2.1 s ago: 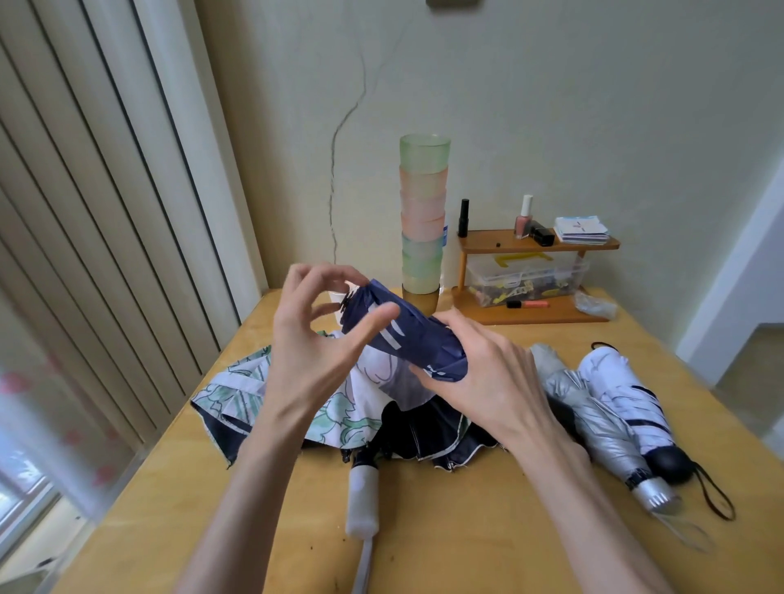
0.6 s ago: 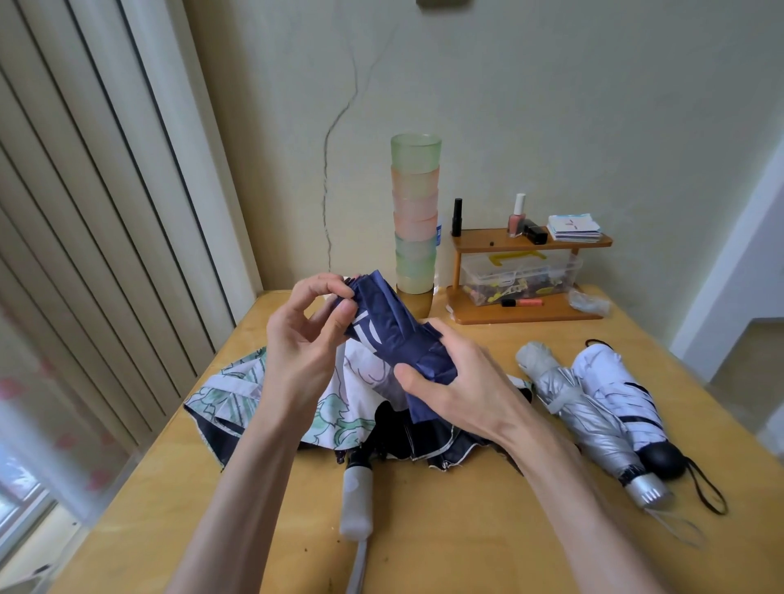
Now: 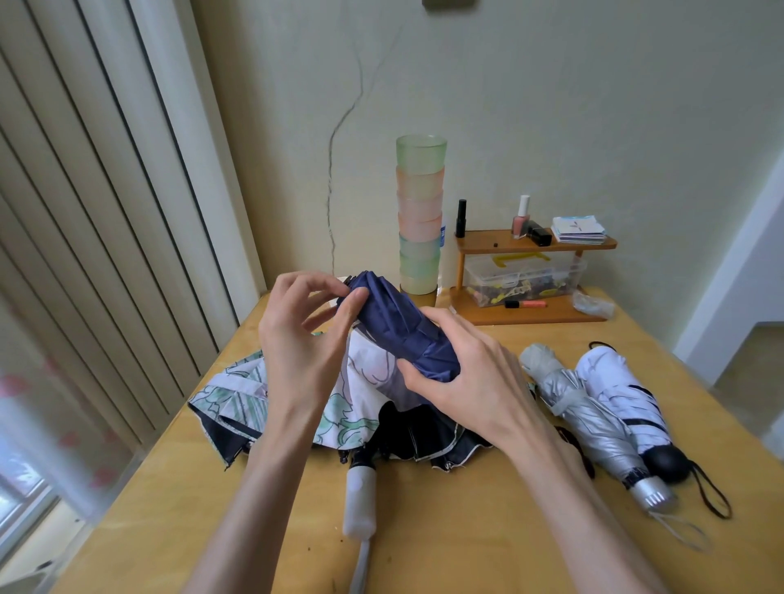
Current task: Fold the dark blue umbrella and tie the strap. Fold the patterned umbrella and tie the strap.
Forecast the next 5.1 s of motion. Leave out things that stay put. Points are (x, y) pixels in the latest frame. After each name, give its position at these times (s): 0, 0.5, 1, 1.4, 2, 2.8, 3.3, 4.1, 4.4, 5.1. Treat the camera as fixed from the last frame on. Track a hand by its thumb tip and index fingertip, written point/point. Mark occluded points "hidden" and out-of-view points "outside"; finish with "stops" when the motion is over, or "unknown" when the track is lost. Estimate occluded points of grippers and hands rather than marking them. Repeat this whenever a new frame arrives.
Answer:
dark blue folding umbrella: (419, 339) (422, 331) (414, 329) (412, 331) (418, 337) (428, 323) (428, 332) (536, 405) (536, 458) (536, 458)
white and green patterned umbrella: (358, 396) (358, 396) (358, 396) (358, 396) (358, 396) (358, 396) (358, 396) (358, 396) (355, 408) (317, 404)
left hand: (360, 292)/(346, 294) (372, 287)/(360, 293) (365, 293)/(365, 301) (376, 298)/(338, 307) (362, 306)/(342, 292) (384, 296)/(383, 312) (364, 302)/(366, 302) (322, 354)/(283, 331) (313, 367)/(254, 350) (353, 372)/(337, 359)
right hand: (404, 364)/(415, 314) (412, 356)/(428, 312) (410, 353)/(430, 324) (410, 359)/(432, 317) (398, 384)/(417, 319) (419, 361)/(437, 314) (400, 369)/(421, 311) (515, 392)/(543, 391) (406, 341)/(433, 346) (363, 350)/(348, 359)

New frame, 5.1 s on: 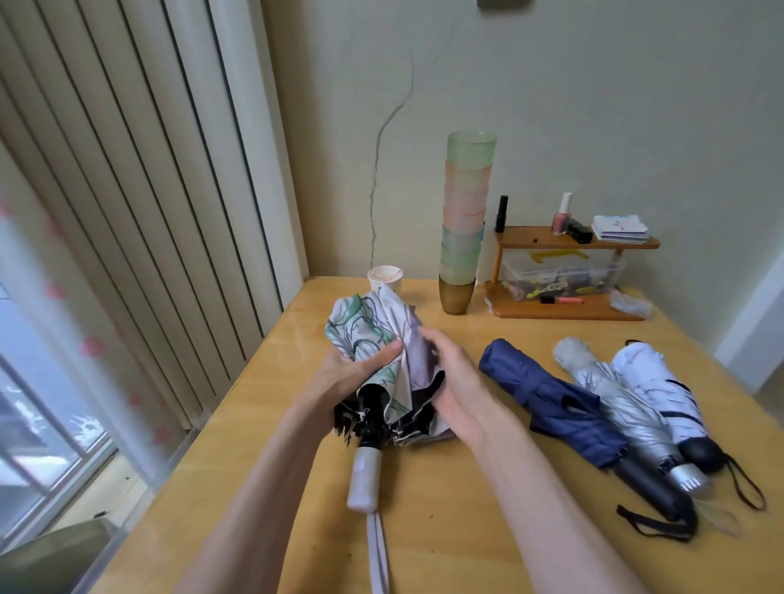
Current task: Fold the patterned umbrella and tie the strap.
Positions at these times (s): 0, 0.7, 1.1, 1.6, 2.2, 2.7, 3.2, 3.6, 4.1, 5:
white and green patterned umbrella: (382, 367) (385, 337) (419, 332) (441, 334) (451, 322) (439, 337) (421, 327) (458, 338) (455, 338) (445, 331)
left hand: (402, 349)/(385, 337) (391, 348)/(374, 315) (435, 337)/(426, 305) (461, 384)/(443, 318) (484, 376)/(431, 293) (428, 318)/(410, 276) (445, 337)/(432, 307) (494, 380)/(472, 298) (481, 394)/(476, 354) (466, 383)/(460, 364)
right hand: (411, 330)/(394, 339) (415, 325)/(420, 298) (404, 334)/(413, 295) (423, 320)/(430, 294) (423, 306)/(490, 251) (433, 318)/(461, 255) (411, 311)/(458, 230) (432, 290)/(474, 239) (432, 289)/(466, 248) (437, 285)/(476, 232)

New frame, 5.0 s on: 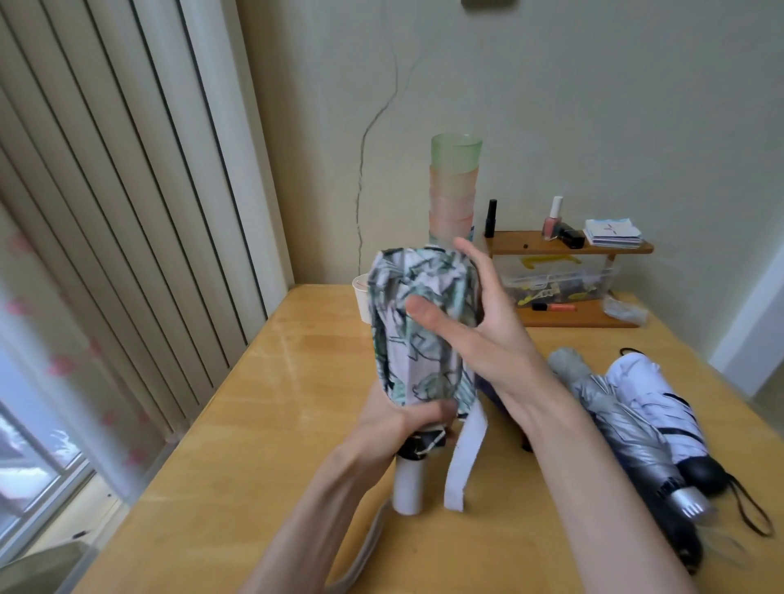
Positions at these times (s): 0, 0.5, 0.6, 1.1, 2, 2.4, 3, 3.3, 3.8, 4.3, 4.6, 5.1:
white and green patterned umbrella: (423, 353) (353, 312) (350, 311) (350, 313) (401, 350) (453, 386) (465, 380) (459, 383) (445, 376) (369, 325) (347, 308) (333, 301)
left hand: (451, 404)/(446, 383) (393, 362)/(397, 348) (382, 364)/(390, 353) (362, 353)/(374, 349) (401, 407)/(398, 360) (437, 448)/(438, 381) (441, 429)/(438, 385) (434, 432)/(438, 382) (438, 426)/(435, 377) (375, 366)/(372, 334) (366, 342)/(359, 329) (350, 333)/(344, 332)
right hand: (415, 301)/(460, 241) (413, 321)/(420, 316) (423, 327)/(427, 313) (456, 300)/(441, 303) (440, 334)/(477, 220) (441, 352)/(451, 297) (440, 334)/(466, 294) (442, 342)/(453, 284) (440, 299)/(459, 265) (465, 294)/(470, 276) (429, 349)/(438, 263) (451, 314)/(454, 296)

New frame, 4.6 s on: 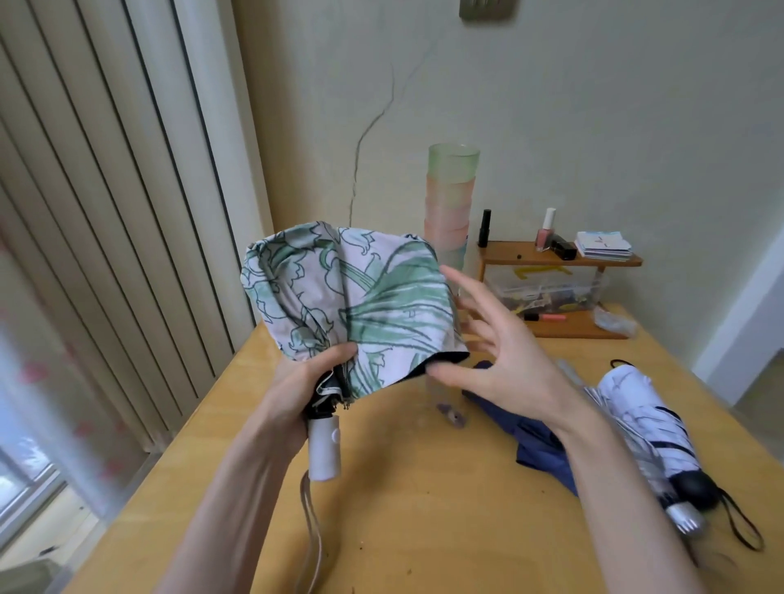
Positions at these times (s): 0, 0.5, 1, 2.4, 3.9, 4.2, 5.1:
white and green patterned umbrella: (343, 318) (328, 311) (328, 314) (345, 346) stops
left hand: (361, 353)/(354, 340) (345, 343)/(339, 343) (342, 350)/(331, 334) (339, 395)/(321, 343) stops
right hand: (428, 362)/(438, 275) (448, 325)/(452, 307) (449, 342)/(453, 309) (437, 355)/(434, 358) (457, 348)/(430, 360) (458, 344)/(457, 339) (458, 351)/(466, 342)

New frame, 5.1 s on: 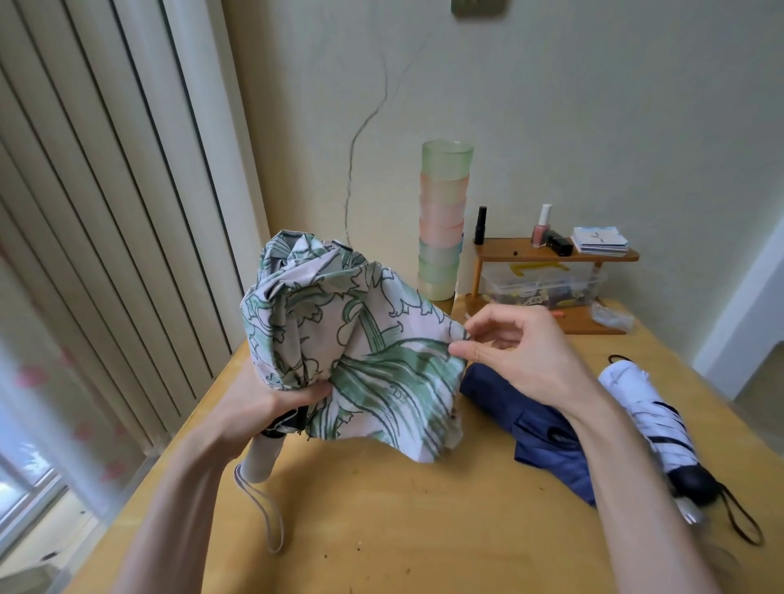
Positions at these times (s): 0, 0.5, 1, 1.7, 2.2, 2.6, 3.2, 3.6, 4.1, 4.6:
white and green patterned umbrella: (336, 345) (332, 343) (332, 337) (318, 340) (325, 333) (327, 333) (326, 336) (325, 342) (318, 338) (306, 336)
left hand: (328, 398)/(319, 344) (325, 390)/(311, 338) (332, 393)/(322, 341) (311, 400)/(305, 345) (326, 391)/(315, 340) (331, 394)/(319, 341) (321, 394)/(312, 341) (319, 394)/(306, 341) (313, 386)/(296, 337) (302, 390)/(293, 342)
right hand: (453, 349)/(461, 340) (461, 340)/(457, 335) (450, 346)/(447, 354) (453, 330)/(447, 307) (435, 343)/(430, 334) (430, 334)/(426, 327) (437, 346)/(445, 342) (444, 350)/(447, 354) (435, 351)/(456, 345) (446, 343)/(443, 338)

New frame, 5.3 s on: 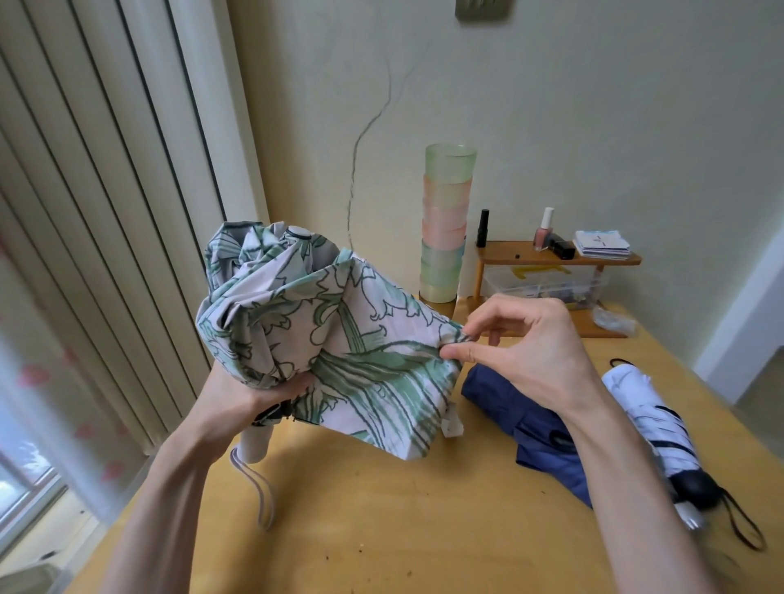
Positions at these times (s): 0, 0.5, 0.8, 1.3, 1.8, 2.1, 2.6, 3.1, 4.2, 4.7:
white and green patterned umbrella: (309, 338) (316, 343) (311, 337) (320, 322) (350, 324) (349, 327) (349, 332) (353, 350) (364, 342) (381, 346)
left hand: (306, 394)/(296, 351) (316, 391)/(300, 331) (307, 389)/(295, 335) (326, 371)/(308, 325) (365, 365)/(347, 332) (356, 362)/(337, 329) (364, 358)/(344, 344) (397, 412)/(394, 404) (401, 420)/(386, 422) (410, 444)/(391, 414)
right hand: (447, 354)/(464, 343) (460, 351)/(460, 347) (459, 344)/(470, 334) (472, 291)/(456, 307) (470, 296)/(481, 321) (462, 321)/(466, 324) (456, 319)/(453, 311) (318, 274)/(307, 264) (352, 264)/(377, 261) (382, 257)/(407, 279)

